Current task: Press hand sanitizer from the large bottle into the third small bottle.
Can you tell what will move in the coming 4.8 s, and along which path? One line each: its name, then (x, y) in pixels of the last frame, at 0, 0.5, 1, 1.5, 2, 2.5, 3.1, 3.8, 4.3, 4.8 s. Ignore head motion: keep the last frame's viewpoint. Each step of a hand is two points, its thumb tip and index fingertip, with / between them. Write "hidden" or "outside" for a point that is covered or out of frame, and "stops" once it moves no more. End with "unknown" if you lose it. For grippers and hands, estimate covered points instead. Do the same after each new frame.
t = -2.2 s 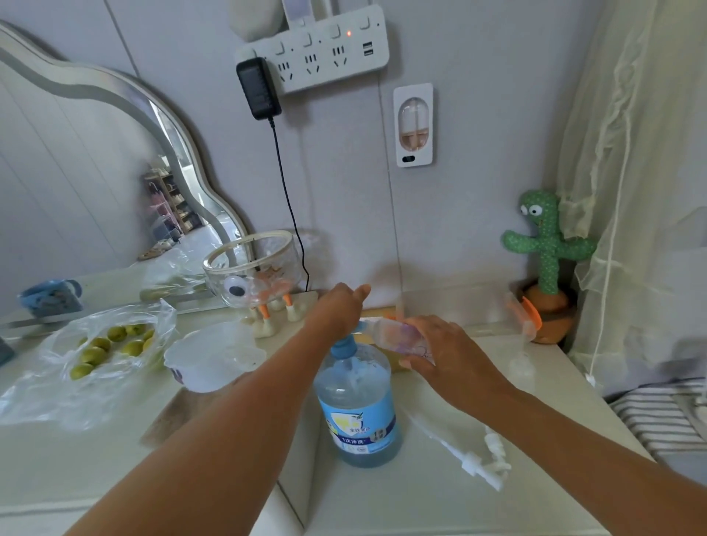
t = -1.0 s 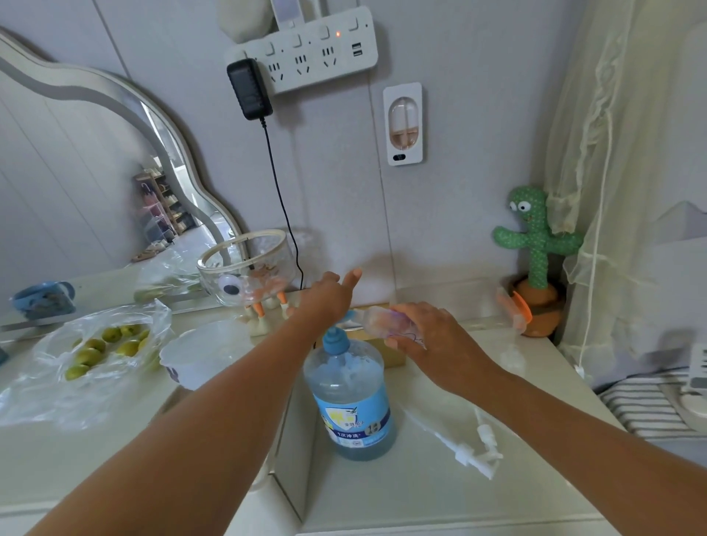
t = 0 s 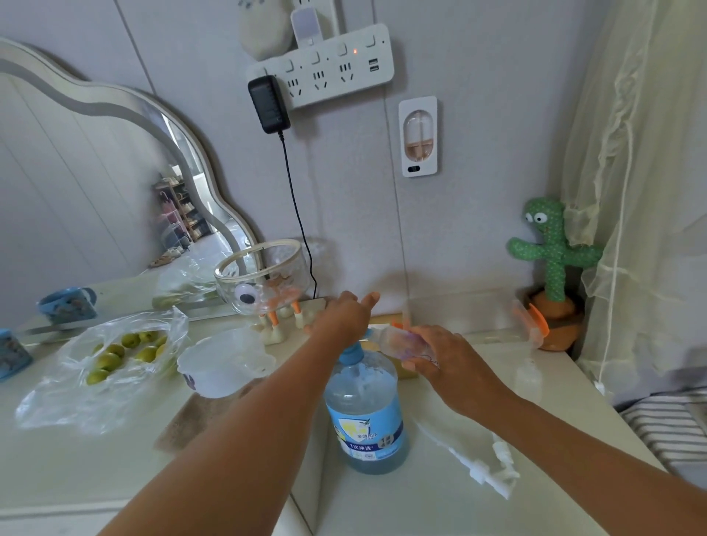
left hand: (367, 297)/(352, 302) (371, 284)/(350, 305) (374, 283)/(348, 307) (357, 299)/(352, 290) (373, 283)/(354, 317) (375, 288)/(353, 295) (378, 293)/(353, 283) (376, 288)/(357, 280) (378, 280)/(349, 269) (380, 286)/(350, 277)
right hand: (405, 353)/(400, 324) (397, 346)/(396, 317) (397, 349)/(398, 318) (402, 341)/(396, 317) (400, 339)/(397, 314) (401, 344)/(399, 319) (399, 348)/(396, 322) (400, 345)/(396, 319) (397, 341)/(397, 316) (396, 348)/(396, 323)

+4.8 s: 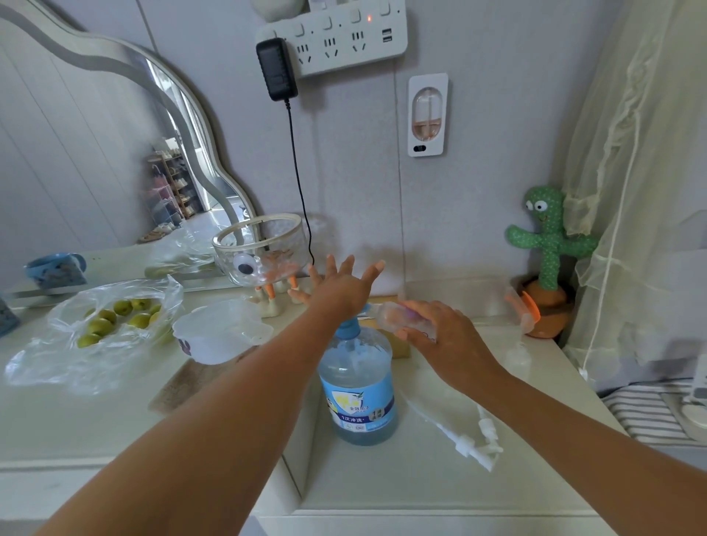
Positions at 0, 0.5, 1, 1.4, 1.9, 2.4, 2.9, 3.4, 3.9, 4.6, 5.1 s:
left hand: (381, 263)/(350, 254) (377, 260)/(355, 256) (379, 257)/(346, 256) (378, 267)/(359, 264) (378, 257)/(352, 264) (383, 270)/(361, 264) (379, 266)/(360, 259) (382, 257)/(356, 258) (386, 267)/(362, 268) (384, 264)/(361, 262) (387, 247)/(356, 271)

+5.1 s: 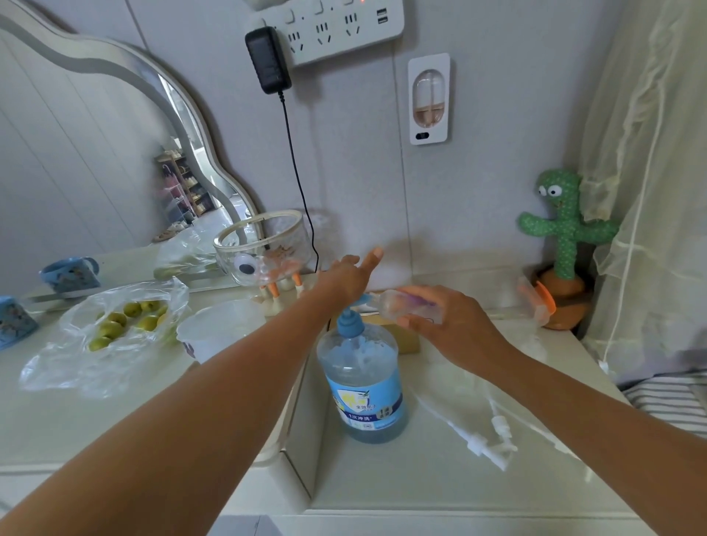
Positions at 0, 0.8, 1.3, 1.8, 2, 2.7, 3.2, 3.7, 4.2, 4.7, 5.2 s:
left hand: (389, 242)/(359, 267) (375, 245)/(355, 269) (378, 243)/(352, 271) (356, 278)/(350, 242) (374, 257)/(352, 274) (365, 281)/(360, 254) (375, 259)/(353, 266) (380, 253)/(352, 250) (381, 261)/(356, 263) (384, 259)/(359, 259) (385, 250)/(357, 257)
right hand: (396, 313)/(393, 285) (395, 314)/(393, 285) (395, 317)/(395, 287) (397, 320)/(393, 291) (397, 319)/(395, 292) (399, 325)/(400, 300) (396, 317)/(399, 296) (398, 319)/(402, 296) (393, 325)/(401, 304) (395, 318)/(398, 296) (394, 319)/(399, 296)

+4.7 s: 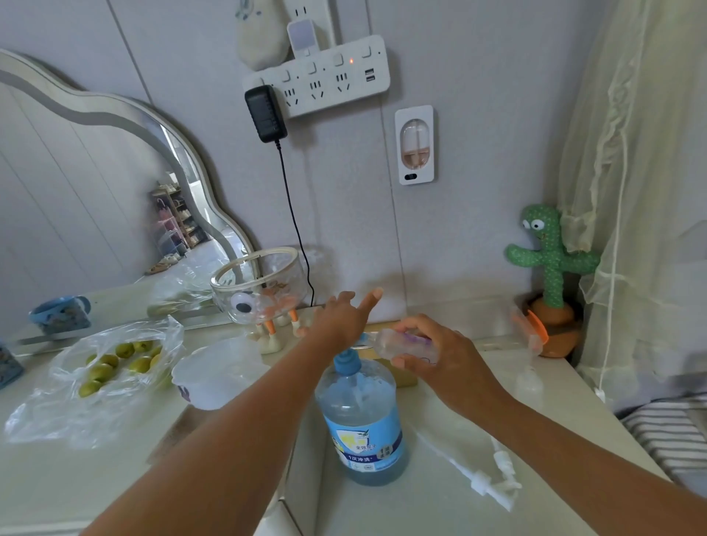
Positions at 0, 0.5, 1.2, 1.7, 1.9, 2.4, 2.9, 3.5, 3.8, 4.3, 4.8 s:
small clear plastic bottle with purple print: (402, 345) (402, 347) (405, 351) (406, 355) (406, 358) (405, 355) (403, 356) (403, 358) (402, 352) (402, 357) (403, 363)
left hand: (379, 296)/(355, 295) (380, 287)/(352, 293) (386, 290)/(356, 309) (373, 308)/(359, 316) (382, 300)/(357, 314) (379, 298)/(361, 300) (385, 295)/(358, 307) (388, 295)/(358, 313) (383, 295)/(358, 293) (384, 296)/(356, 295) (389, 301)/(365, 306)
right hand: (392, 356)/(394, 334) (392, 357)/(395, 333) (392, 363)/(395, 336) (392, 365)/(395, 338) (393, 370)/(396, 341) (391, 364)/(394, 335) (391, 365)/(393, 333) (391, 367)/(394, 336) (390, 362)/(393, 331) (389, 367)/(390, 334) (391, 371)/(394, 342)

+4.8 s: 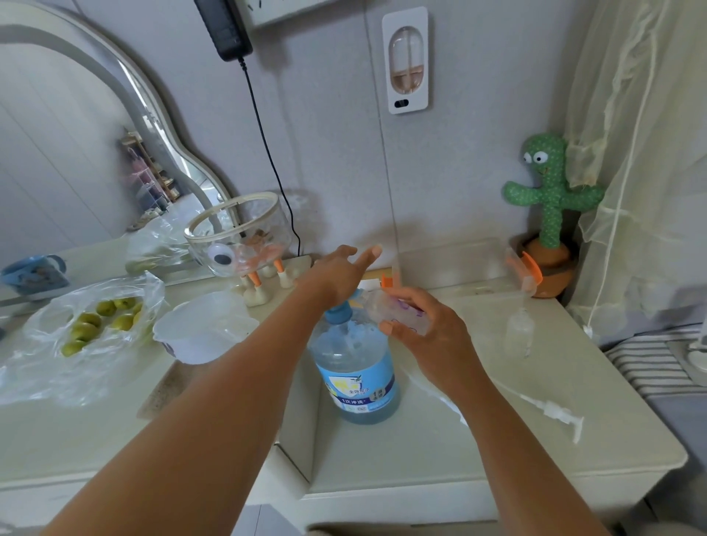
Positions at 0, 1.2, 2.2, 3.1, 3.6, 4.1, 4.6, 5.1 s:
left hand: (379, 246)/(353, 253) (374, 242)/(350, 248) (371, 251)/(353, 259) (371, 240)/(352, 244) (339, 265)/(351, 233) (365, 242)/(355, 234) (378, 238)/(348, 236) (362, 259)/(354, 245)

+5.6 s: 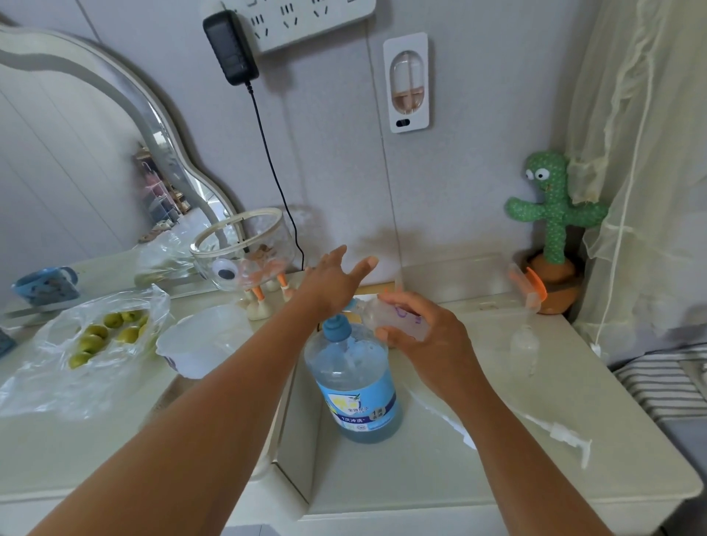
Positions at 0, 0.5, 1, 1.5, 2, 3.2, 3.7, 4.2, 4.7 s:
left hand: (373, 259)/(343, 245) (374, 258)/(344, 249) (377, 270)/(351, 258) (376, 260)/(349, 250) (375, 258)/(345, 252) (379, 263)/(355, 255) (374, 263)/(356, 255) (376, 270)/(359, 262) (344, 237)/(344, 258)
right hand: (378, 328)/(379, 298) (377, 332)/(379, 302) (377, 334)/(377, 303) (378, 327)/(380, 298) (377, 330)/(379, 300) (383, 345)/(382, 305) stops

